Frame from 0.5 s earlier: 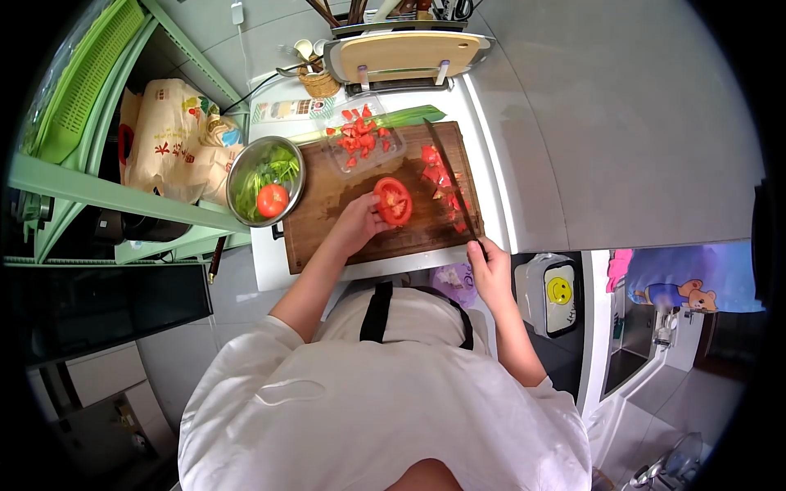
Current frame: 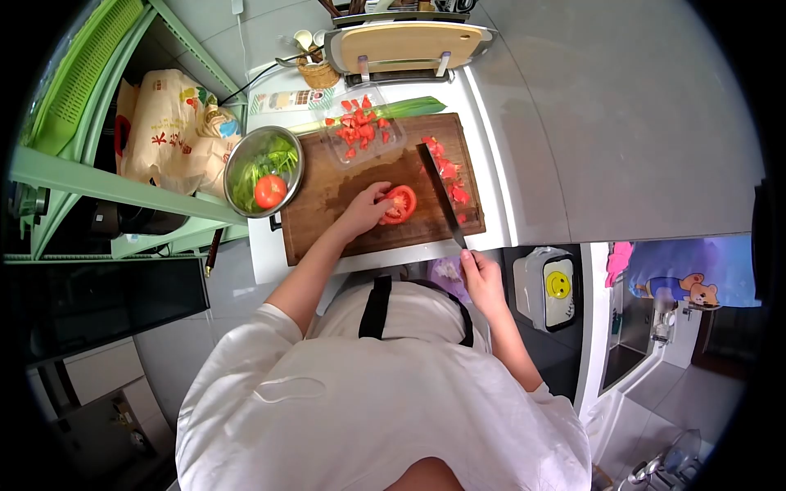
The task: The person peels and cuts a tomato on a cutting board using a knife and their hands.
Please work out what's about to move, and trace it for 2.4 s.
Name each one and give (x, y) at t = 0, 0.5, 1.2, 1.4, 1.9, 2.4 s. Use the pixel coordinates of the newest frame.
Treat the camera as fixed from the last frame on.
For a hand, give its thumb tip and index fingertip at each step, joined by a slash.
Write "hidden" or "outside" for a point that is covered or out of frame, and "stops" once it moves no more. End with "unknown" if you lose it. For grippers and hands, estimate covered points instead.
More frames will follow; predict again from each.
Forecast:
black kitchen cleaver: (442, 199) (429, 198) (413, 197) (410, 200) (409, 197) (406, 188)
left hand: (391, 199)/(392, 191) (394, 224)/(388, 190) (402, 226)/(391, 196) stops
right hand: (462, 253)/(462, 269) (456, 226)/(442, 257) (437, 237)/(432, 267) (433, 243)/(430, 270) (428, 242)/(429, 265) (423, 231)/(424, 255)

